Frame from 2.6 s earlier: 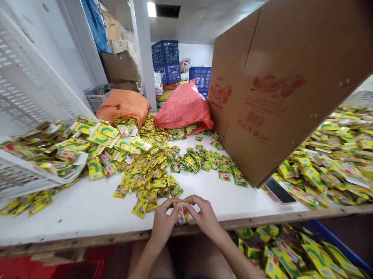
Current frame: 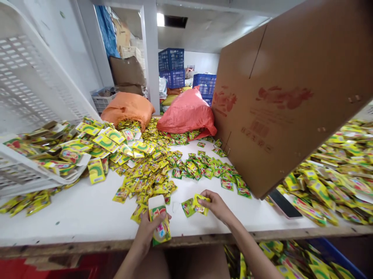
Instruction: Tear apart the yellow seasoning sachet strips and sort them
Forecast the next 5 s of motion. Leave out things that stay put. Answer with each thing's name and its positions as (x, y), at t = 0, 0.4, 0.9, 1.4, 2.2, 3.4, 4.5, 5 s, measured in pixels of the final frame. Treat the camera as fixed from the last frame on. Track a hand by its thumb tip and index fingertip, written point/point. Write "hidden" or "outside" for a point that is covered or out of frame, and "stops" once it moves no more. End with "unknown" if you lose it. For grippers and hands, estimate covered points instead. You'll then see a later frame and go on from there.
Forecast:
small yellow-green carton: (159, 221) (165, 220) (174, 221) (176, 221) (176, 219) (175, 219) (173, 223) (173, 223)
bunch of yellow and green sachets: (200, 204) (189, 207) (189, 212) (179, 206) (177, 205) (172, 210) hidden hidden
left hand: (167, 211)/(165, 211) (173, 213)/(172, 207) (184, 213)/(185, 206) (187, 217)/(186, 218) (185, 216)/(184, 213) (182, 214)/(181, 207) (172, 215)/(175, 212) (171, 211)/(175, 207)
right hand: (199, 199)/(201, 199) (188, 208)/(191, 201) (191, 211)/(190, 205) (184, 206)/(181, 207) (181, 203)/(175, 201) (175, 206)/(176, 211) (178, 214)/(175, 212) (180, 209)/(176, 210)

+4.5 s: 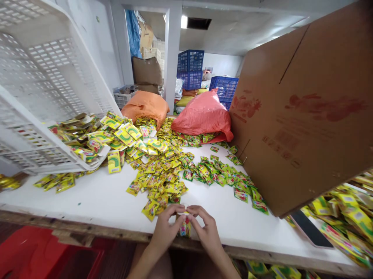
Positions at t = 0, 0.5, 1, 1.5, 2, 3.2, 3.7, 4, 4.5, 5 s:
small yellow-green carton: (184, 224) (184, 224) (203, 232) hidden hidden hidden hidden hidden hidden hidden
small yellow-green carton: (114, 161) (114, 161) (114, 161) (114, 159) (131, 195) (166, 213) (173, 215) (182, 217) (188, 222) (189, 223)
bunch of yellow and green sachets: hidden hidden hidden hidden (178, 190) (210, 206) (203, 203) (204, 222) (199, 199) (193, 206)
left hand: (184, 216)/(187, 213) (183, 212)/(187, 208) (168, 206)/(171, 197) (124, 164)/(111, 160) (137, 197)/(136, 189) (172, 212)/(171, 206) (179, 214)/(178, 207) (189, 215)/(189, 209) (198, 224)/(196, 221) (198, 225)/(195, 224)
right hand: (190, 216)/(187, 214) (192, 211)/(188, 211) (212, 225)/(206, 220) (207, 233)/(204, 231) (176, 191)/(173, 188) (213, 210)/(208, 207) (205, 207)/(199, 197) (208, 227)/(203, 215) (200, 198)/(198, 193) (196, 207)/(190, 204)

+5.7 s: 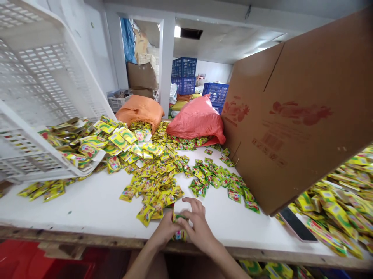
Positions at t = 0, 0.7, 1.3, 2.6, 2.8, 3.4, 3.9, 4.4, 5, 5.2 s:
small yellow-green carton: hidden hidden hidden hidden (145, 153) (139, 176) (171, 200) (177, 209) (181, 215) (187, 218)
bunch of yellow and green sachets: hidden hidden hidden hidden hidden (195, 182) (217, 204) (208, 223) (210, 223) (209, 203)
left hand: (188, 221)/(187, 211) (178, 213)/(178, 204) (180, 210)/(182, 211) unknown
right hand: (181, 217)/(180, 219) (188, 210)/(185, 204) (186, 211)/(184, 211) (200, 226)/(197, 227) (187, 199)/(185, 200) (196, 182)/(194, 182) (214, 198)/(212, 201) (207, 221)/(205, 217) (212, 222)/(210, 220) (212, 202)/(210, 203)

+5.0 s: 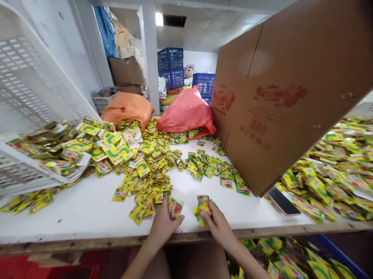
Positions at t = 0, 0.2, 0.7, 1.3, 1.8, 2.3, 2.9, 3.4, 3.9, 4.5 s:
small yellow-green carton: (174, 208) (180, 210) (180, 211) (178, 209) (179, 206) (182, 213) (179, 212) (178, 217) (181, 217) (181, 217)
bunch of yellow and green sachets: (202, 212) (199, 194) (188, 201) (182, 198) (179, 197) (185, 197) hidden hidden hidden hidden
left hand: (180, 214)/(173, 198) (180, 216)/(178, 201) (177, 220)/(178, 204) (179, 216)/(175, 201) (186, 210)/(179, 204) (183, 208)/(177, 209) (187, 211)/(185, 201) (184, 212)/(183, 203) (179, 209)/(177, 205) (180, 208)/(183, 207)
right hand: (203, 210)/(202, 209) (202, 192)/(200, 193) (189, 202)/(186, 202) (183, 197)/(181, 196) (182, 193)/(183, 195) (188, 197)/(193, 196) (187, 204)/(186, 208) (183, 209)/(182, 211) (186, 206)/(184, 203) (186, 208)/(183, 206)

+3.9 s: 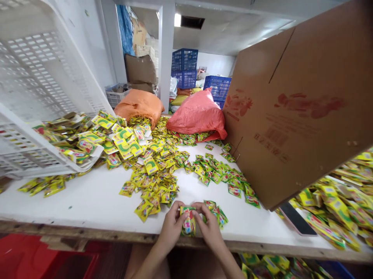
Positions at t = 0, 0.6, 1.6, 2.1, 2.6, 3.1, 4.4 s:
small yellow-green carton: (151, 166) (151, 166) (147, 160) (141, 186) (153, 212) (174, 227) (185, 220)
bunch of yellow and green sachets: hidden hidden hidden hidden (207, 200) (210, 220) (188, 206)
left hand: (187, 212)/(184, 208) (189, 211)/(192, 211) (157, 161)/(143, 156) (139, 174)/(147, 175) (160, 197)/(162, 195) (183, 210)/(183, 208) (195, 220)/(196, 212)

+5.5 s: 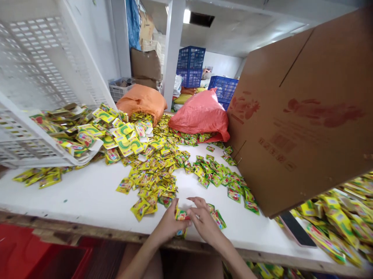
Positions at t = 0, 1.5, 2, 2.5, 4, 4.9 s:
small yellow-green carton: hidden hidden hidden (134, 145) (168, 206) (183, 216)
bunch of yellow and green sachets: hidden hidden hidden hidden (217, 220) (215, 229)
left hand: (190, 223)/(185, 203) (179, 212)/(183, 209) (142, 172)/(141, 162) (144, 154)/(142, 148) (166, 203)/(170, 198) (188, 219)/(186, 213)
right hand: (188, 209)/(187, 219) (186, 214)/(182, 213) unknown

